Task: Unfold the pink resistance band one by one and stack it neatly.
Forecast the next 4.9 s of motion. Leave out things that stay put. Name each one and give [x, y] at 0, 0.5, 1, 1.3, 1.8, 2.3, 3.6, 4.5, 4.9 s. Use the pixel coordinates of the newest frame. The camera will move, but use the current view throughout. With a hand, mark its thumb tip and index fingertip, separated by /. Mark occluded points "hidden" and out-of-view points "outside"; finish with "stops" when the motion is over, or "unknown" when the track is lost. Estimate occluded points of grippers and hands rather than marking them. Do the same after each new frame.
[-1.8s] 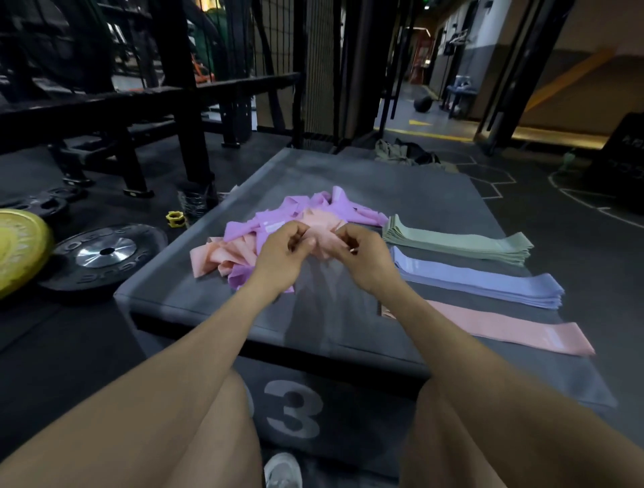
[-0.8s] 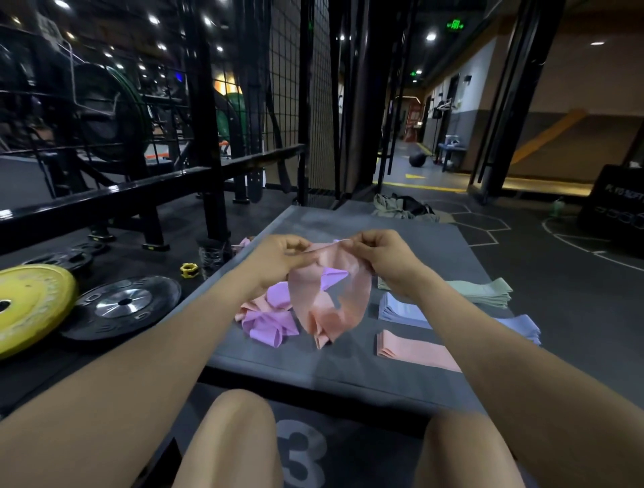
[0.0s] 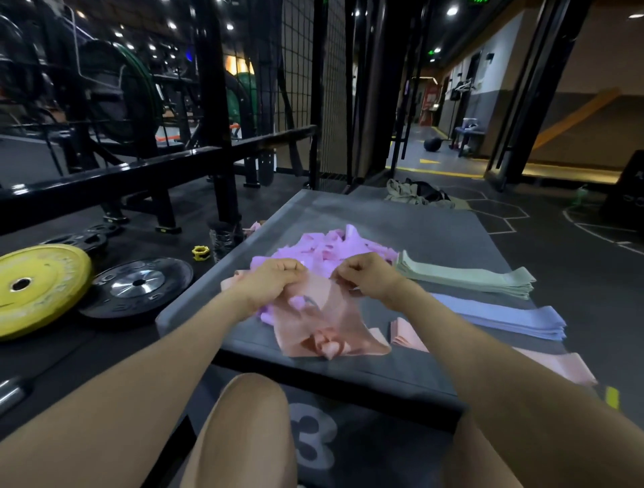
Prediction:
pink resistance band: [320, 312] [292, 314] [289, 289] [297, 288] [334, 268] [360, 270] [390, 254] [409, 290] [416, 305]
pink resistance band: [328, 344] [334, 345] [327, 259] [334, 296] stops
left hand: [305, 274]/[306, 284] [280, 291]/[281, 298] [281, 242]/[279, 246] [285, 234]/[289, 236] [312, 220]/[323, 223] [357, 236]/[363, 253] [370, 261]/[371, 257] [327, 291]/[323, 277] [344, 307]/[349, 294]
right hand: [340, 271]/[338, 284] [330, 306]/[325, 312] [333, 234]/[333, 228] [310, 248]/[303, 250] [347, 216]/[343, 212] [371, 212]/[372, 205] [458, 205]/[460, 223] [484, 290]/[487, 294] [504, 300]/[502, 305]

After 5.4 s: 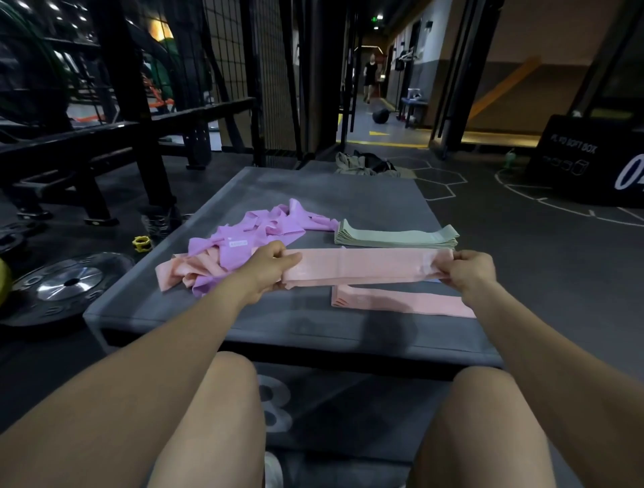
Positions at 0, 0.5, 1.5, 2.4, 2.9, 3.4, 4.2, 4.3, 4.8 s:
pink resistance band: [364, 266] [428, 276] [425, 299] [411, 293] [401, 294] [350, 293] stops
pink resistance band: [276, 268] [276, 268] [276, 268] [276, 268] [276, 268] [287, 268] [264, 262] [266, 257] [252, 246]
left hand: [300, 253]/[290, 257] [334, 260]/[338, 261] [347, 293]/[340, 280] [359, 310]/[358, 279] [342, 293]/[349, 288] [280, 272]/[284, 257] [265, 275]/[260, 256] [263, 264]/[259, 246] [231, 204]/[234, 195]
right hand: [437, 266]/[440, 262] [489, 290]/[491, 283] [489, 305]/[493, 290] [402, 313]/[397, 286] [393, 308]/[384, 298] [324, 279]/[319, 266] [270, 264]/[269, 261] [266, 254]/[267, 252] [251, 203]/[250, 201]

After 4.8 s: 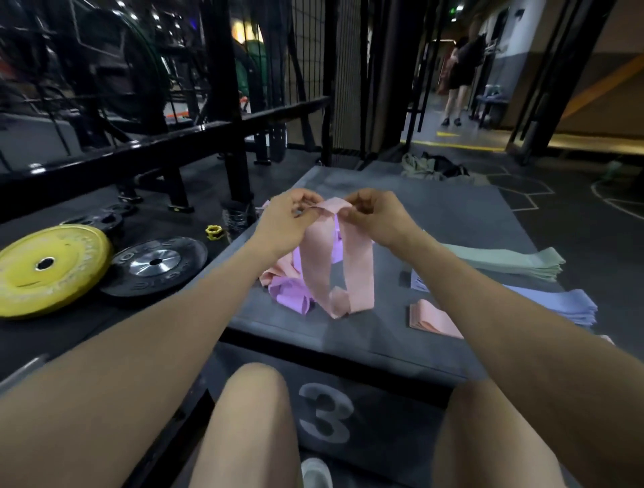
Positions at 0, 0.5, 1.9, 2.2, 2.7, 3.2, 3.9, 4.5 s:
pink resistance band: [337, 257] [320, 271] [321, 260] [329, 268] [337, 253] [352, 265] [419, 257] [499, 298]
left hand: [320, 211]/[323, 202] [312, 194]/[309, 206] [321, 200]/[317, 216] [315, 186]/[326, 187] [336, 173]/[352, 181] [364, 191]/[382, 198] [367, 275]/[351, 271] [405, 275]/[411, 274]
right hand: [340, 212]/[339, 209] [318, 210]/[319, 216] [335, 190]/[332, 189] [333, 183]/[330, 176] [334, 178]/[349, 173] [367, 176]/[378, 178] [500, 218]/[510, 223] [605, 308]/[606, 303]

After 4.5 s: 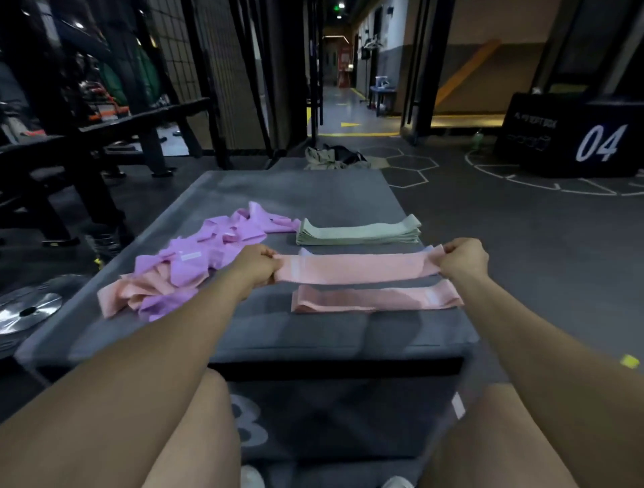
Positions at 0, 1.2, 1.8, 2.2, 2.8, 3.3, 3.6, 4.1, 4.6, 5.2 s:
pink resistance band: [357, 268] [366, 299] [365, 298] [322, 296] stops
pink resistance band: [151, 284] [151, 284] [151, 284] [151, 284] [160, 277] [154, 254] [143, 226] [144, 209] [160, 225] [158, 226]
left hand: [277, 265]/[279, 263] [310, 293]/[301, 289] [305, 297]/[304, 287] [286, 275]/[283, 267] [158, 286]/[153, 269] [143, 241]/[145, 239] [122, 200]/[125, 204] [129, 192]/[115, 168] [123, 174]/[121, 175] [63, 171]/[71, 185]
right hand: [437, 257]/[438, 252] [391, 284]/[391, 266] [349, 313]/[346, 292] [321, 290]/[319, 273] [193, 274]/[187, 262] [174, 264]/[173, 260] [167, 219]/[161, 222] [159, 158]/[151, 165] [167, 159]/[178, 171] [202, 237]/[223, 234]

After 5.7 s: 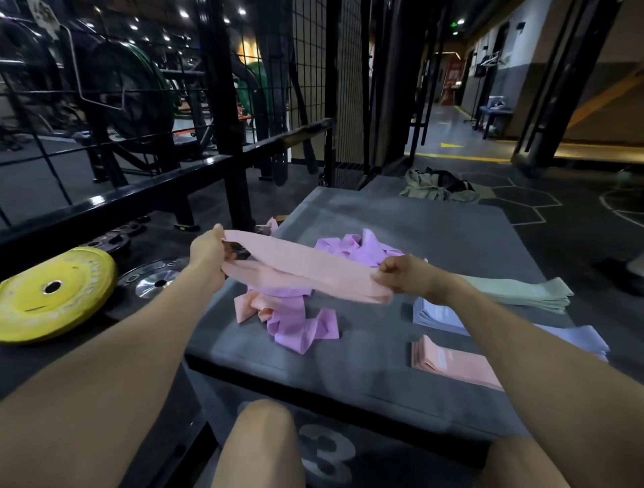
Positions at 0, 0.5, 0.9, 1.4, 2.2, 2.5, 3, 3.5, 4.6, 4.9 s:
pink resistance band: [307, 270] [322, 286] [330, 306] [360, 310] [501, 306] [533, 334] outside outside outside [430, 336]
left hand: [222, 226]/[230, 237] [253, 263]/[252, 262] [273, 260]/[274, 254] [360, 239]/[370, 238] [412, 303]/[400, 302] [384, 309]/[376, 313] [432, 322]/[430, 316] [429, 340]/[430, 335] [476, 383]/[476, 347] [447, 342]/[449, 316]
right hand: [374, 276]/[387, 287] [397, 292]/[394, 291] [386, 300]/[390, 282] [364, 235]/[361, 255] [502, 237]/[491, 245] [563, 278]/[556, 281] [634, 361]/[632, 363] [632, 391]/[635, 389] [547, 405]/[536, 364] [491, 352]/[487, 322]

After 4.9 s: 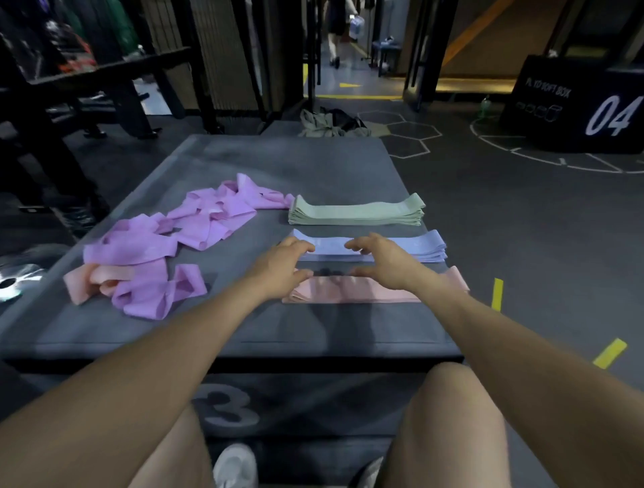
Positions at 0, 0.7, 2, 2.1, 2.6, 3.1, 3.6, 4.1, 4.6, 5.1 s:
pink resistance band: [94, 281] [108, 277] [111, 190] [131, 203] [144, 206] [163, 194] [220, 178] [221, 176] [217, 183] [228, 196]
left hand: [311, 270]/[313, 245] [113, 286]/[103, 261] [84, 162]/[75, 142] [97, 155]/[98, 138] [112, 122]/[120, 131] [161, 155]/[149, 140] [192, 182]/[181, 163] [187, 232]/[178, 233] [131, 211]/[122, 192] [141, 212]/[147, 218]
right hand: [347, 269]/[345, 242] [139, 270]/[143, 252] [116, 125]/[105, 135] [124, 128]/[104, 129] [152, 144]/[127, 136] [160, 100]/[156, 104] [212, 103]/[207, 107] [285, 115]/[278, 117] [303, 151]/[298, 149] [322, 168]/[317, 165]

